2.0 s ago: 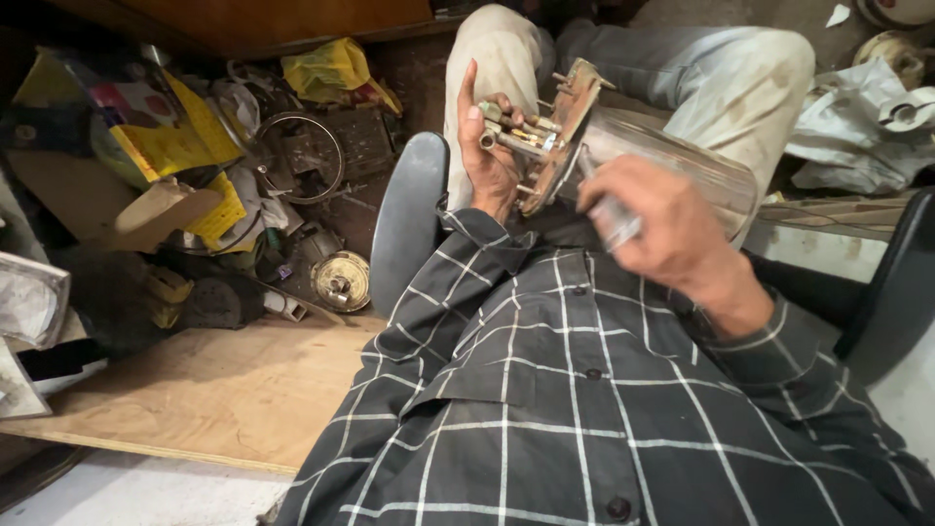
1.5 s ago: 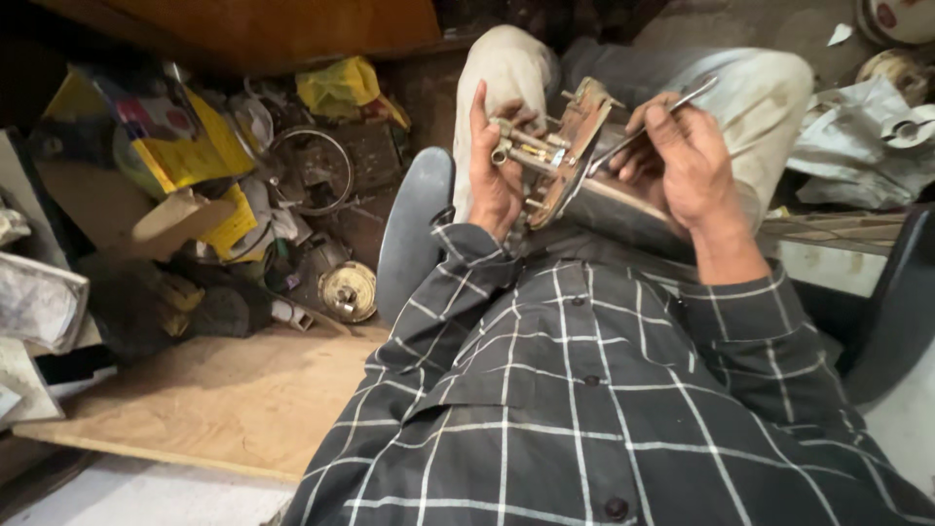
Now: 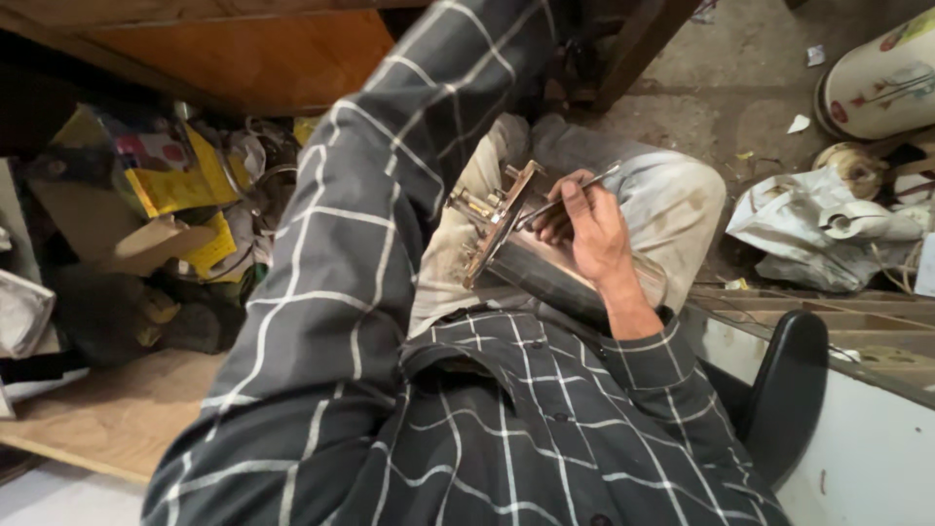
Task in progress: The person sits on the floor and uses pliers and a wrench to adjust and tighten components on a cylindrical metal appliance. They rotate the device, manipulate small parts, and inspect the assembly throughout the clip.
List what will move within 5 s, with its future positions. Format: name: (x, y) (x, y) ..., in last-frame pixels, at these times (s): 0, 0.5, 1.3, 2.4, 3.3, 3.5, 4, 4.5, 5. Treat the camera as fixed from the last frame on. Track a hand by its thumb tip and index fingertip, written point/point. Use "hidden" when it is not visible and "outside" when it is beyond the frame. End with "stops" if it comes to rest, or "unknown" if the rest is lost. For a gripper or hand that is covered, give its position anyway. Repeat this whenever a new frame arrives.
silver wrench: (567, 194) (570, 188) (572, 184) (575, 184) (575, 183) (575, 184) (571, 184) (561, 255) (521, 269)
red-handled pliers: hidden (385, 80) (433, 224) (437, 141) (471, 132) (466, 133) (472, 131) (468, 143) (469, 144)
right hand: (573, 181)/(555, 200) (574, 174)/(557, 192) (574, 170)/(560, 189) (574, 172)/(561, 189) (572, 172)/(561, 187) (574, 171)/(562, 186) (566, 173)/(559, 187) (546, 255)/(549, 246) (507, 285)/(509, 268)

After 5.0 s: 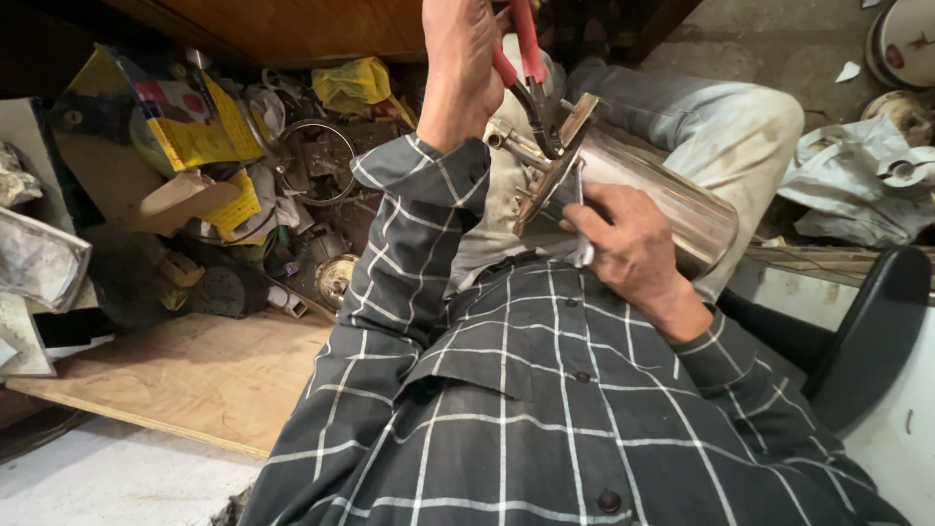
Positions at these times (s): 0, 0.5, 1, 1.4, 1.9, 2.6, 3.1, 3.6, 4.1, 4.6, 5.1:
steel cylindrical tank with flange plate: (614, 183) (600, 200) (607, 206) (615, 188) (612, 204) (621, 186) (612, 204) (612, 203) (620, 188) stops
silver wrench: (581, 212) (623, 181) (650, 169) (592, 217) (634, 126) (584, 222) (640, 126) (652, 152) (591, 219) (589, 219) (579, 219)
red-handled pliers: (526, 77) (533, 85) (535, 90) (534, 88) (539, 88) (537, 89) (539, 89) (536, 93) (535, 93) (529, 91) (518, 91)
left hand: outside outside outside outside/(526, 6) outside/(530, 7) outside/(531, 14) outside outside/(519, 6) outside outside outside
right hand: (565, 229)/(569, 211) (606, 180)/(601, 174) (645, 164)/(629, 171) (573, 230)/(582, 213) (636, 111)/(617, 134) (568, 233)/(575, 216) (643, 105)/(622, 130) (663, 129)/(643, 152) (574, 232)/(575, 212) (571, 237)/(581, 221) (558, 240)/(569, 219)

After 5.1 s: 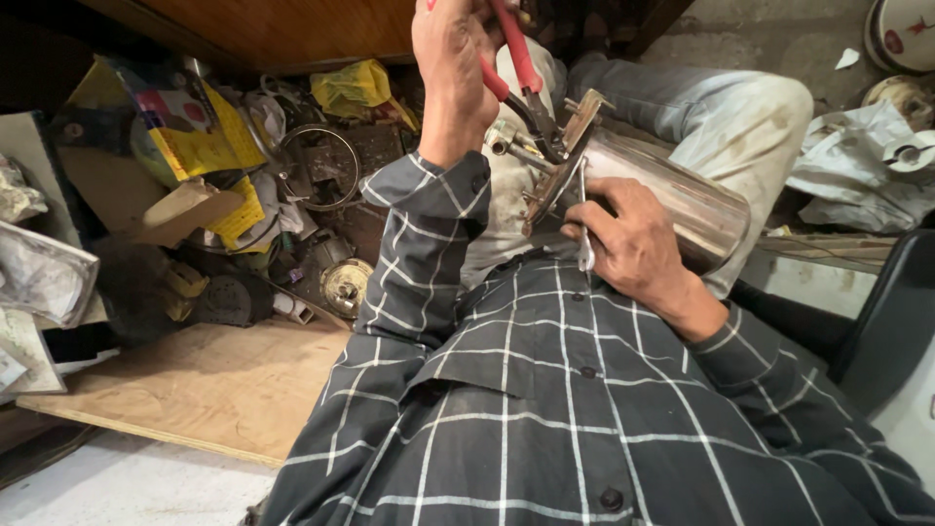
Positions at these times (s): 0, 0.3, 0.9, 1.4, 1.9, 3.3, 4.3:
silver wrench: (583, 213) (600, 212) (658, 113) (657, 119) (655, 120) (656, 123) (650, 136)
red-handled pliers: (517, 88) (520, 87) (496, 84) (464, 93) (470, 90) (474, 103) (476, 107)
left hand: outside outside (464, 6)/outside (402, 62)/outside (398, 66)/(360, 6) (391, 62)/(399, 36) (394, 71)/(408, 30)
right hand: (562, 235)/(573, 215) (574, 227)/(592, 205) (679, 81)/(647, 114) (676, 93)/(643, 128) (674, 94)/(644, 130) (672, 99)/(642, 136) (660, 111)/(633, 149)

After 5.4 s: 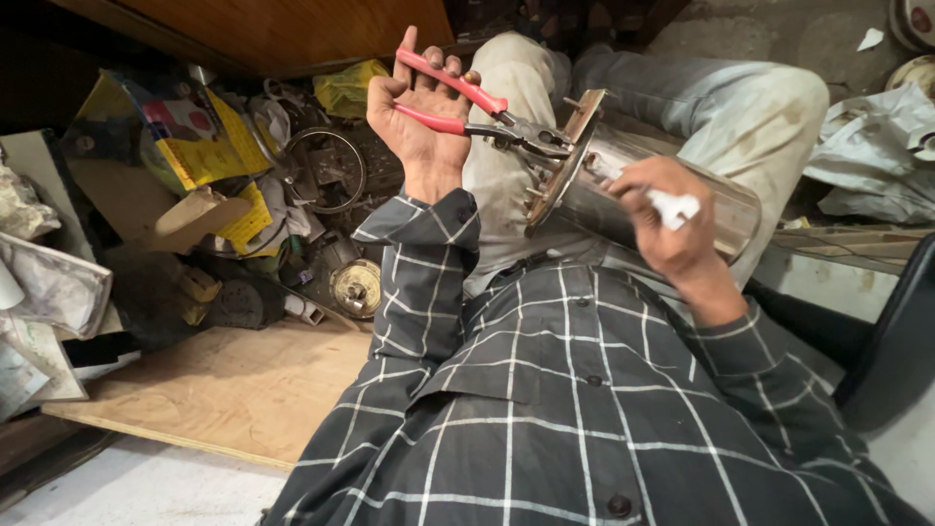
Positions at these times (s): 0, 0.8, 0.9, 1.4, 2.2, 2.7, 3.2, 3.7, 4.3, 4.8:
steel cylindrical tank with flange plate: (619, 193) (627, 173) (628, 177) (624, 199) (633, 183) (626, 199) (625, 198) (628, 182) (623, 200) (620, 195)
silver wrench: (647, 193) (591, 207) (594, 213) (639, 115) (602, 214) (656, 125) (669, 170) (621, 207) (645, 137) (655, 205)
left hand: (399, 82)/(413, 28) (398, 82)/(414, 24) (400, 83)/(416, 25) (406, 87)/(423, 28) (406, 86)/(425, 27) (411, 86)/(430, 27) (409, 87)/(433, 29) (412, 86)/(433, 29) (417, 88)/(434, 36) (413, 81)/(436, 30)
right hand: (626, 194)/(619, 189) (566, 231)/(581, 206) (567, 237)/(586, 204) (643, 81)/(627, 121) (579, 232)/(592, 214) (663, 97)/(638, 134) (663, 156)/(646, 174) (589, 210)/(600, 200) (672, 101)/(633, 147) (635, 204)/(625, 199)

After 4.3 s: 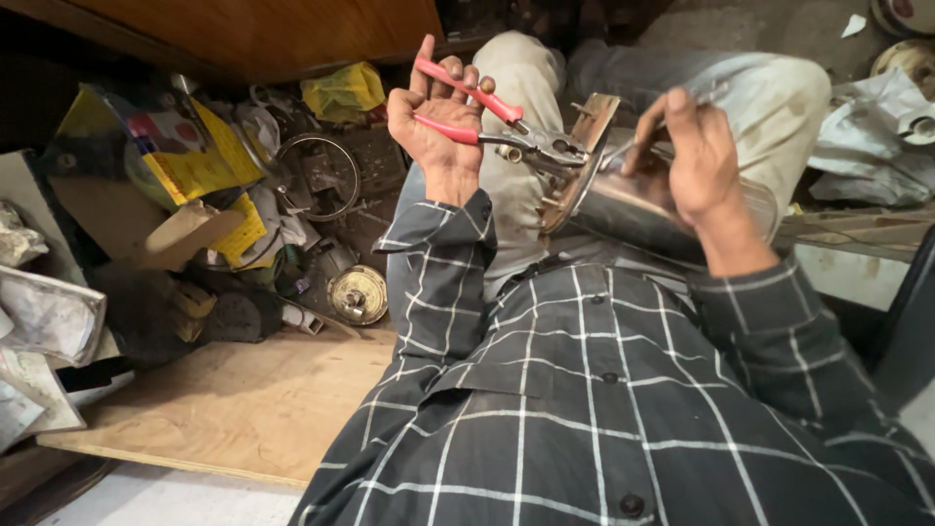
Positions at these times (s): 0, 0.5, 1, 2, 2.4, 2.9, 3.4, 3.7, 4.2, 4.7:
steel cylindrical tank with flange plate: (634, 196) (633, 192) (648, 177) (662, 177) (654, 193) (644, 204) (654, 193) stops
silver wrench: (654, 131) (669, 199) (619, 209) (610, 218) (637, 202) (671, 166) (602, 226) (599, 219) (595, 220) (602, 224)
left hand: (416, 90)/(431, 35) (412, 82)/(433, 29) (413, 80)/(431, 25) (409, 84)/(434, 9) (414, 98)/(433, 17) stops
right hand: (683, 94)/(641, 142) (649, 200)/(636, 195) (589, 228)/(602, 209) (582, 236)/(600, 201) (610, 204)/(618, 188) (670, 158)/(650, 162) (582, 249)/(590, 234) (577, 248)/(586, 233) (573, 252)/(583, 228) (581, 244)/(595, 215)

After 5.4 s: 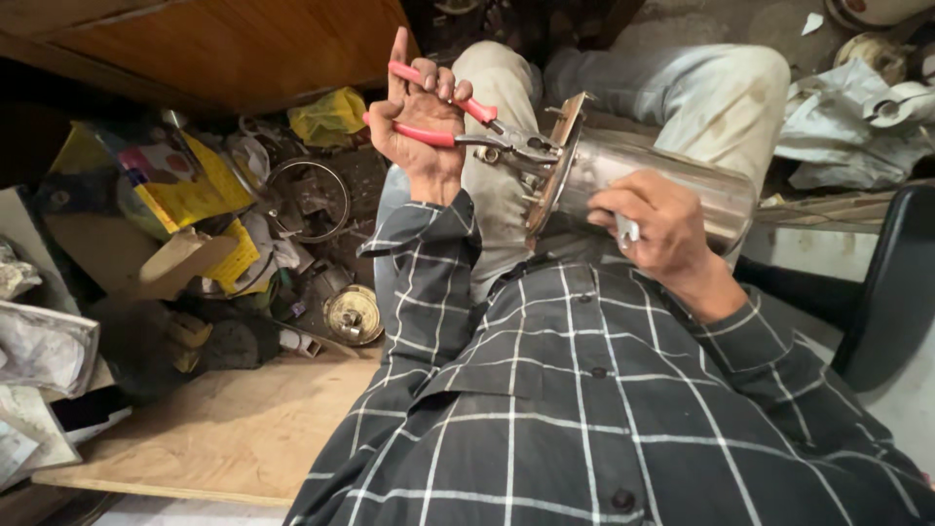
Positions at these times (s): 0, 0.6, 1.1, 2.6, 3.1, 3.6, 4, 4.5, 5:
steel cylindrical tank with flange plate: (628, 175) (633, 179) (637, 171) (604, 206) (626, 217) (622, 204) (641, 174) (631, 141) (606, 169)
silver wrench: (622, 224) (579, 214) (585, 221) (596, 96) hidden hidden hidden hidden hidden
red-handled pliers: (470, 126) (471, 126) (472, 129) (506, 61) hidden hidden hidden hidden hidden
left hand: (388, 103)/(402, 28) (380, 99)/(405, 32) (394, 105)/(408, 32) (477, 15)/outside (490, 217)/(484, 139) (477, 168)/(468, 107) (531, 128)/(521, 19) (666, 176)/(778, 96) (595, 153)/(546, 22)
right hand: (584, 216)/(596, 202) (563, 241)/(574, 225) (576, 221)/(580, 193) (545, 106)/(546, 47) unknown

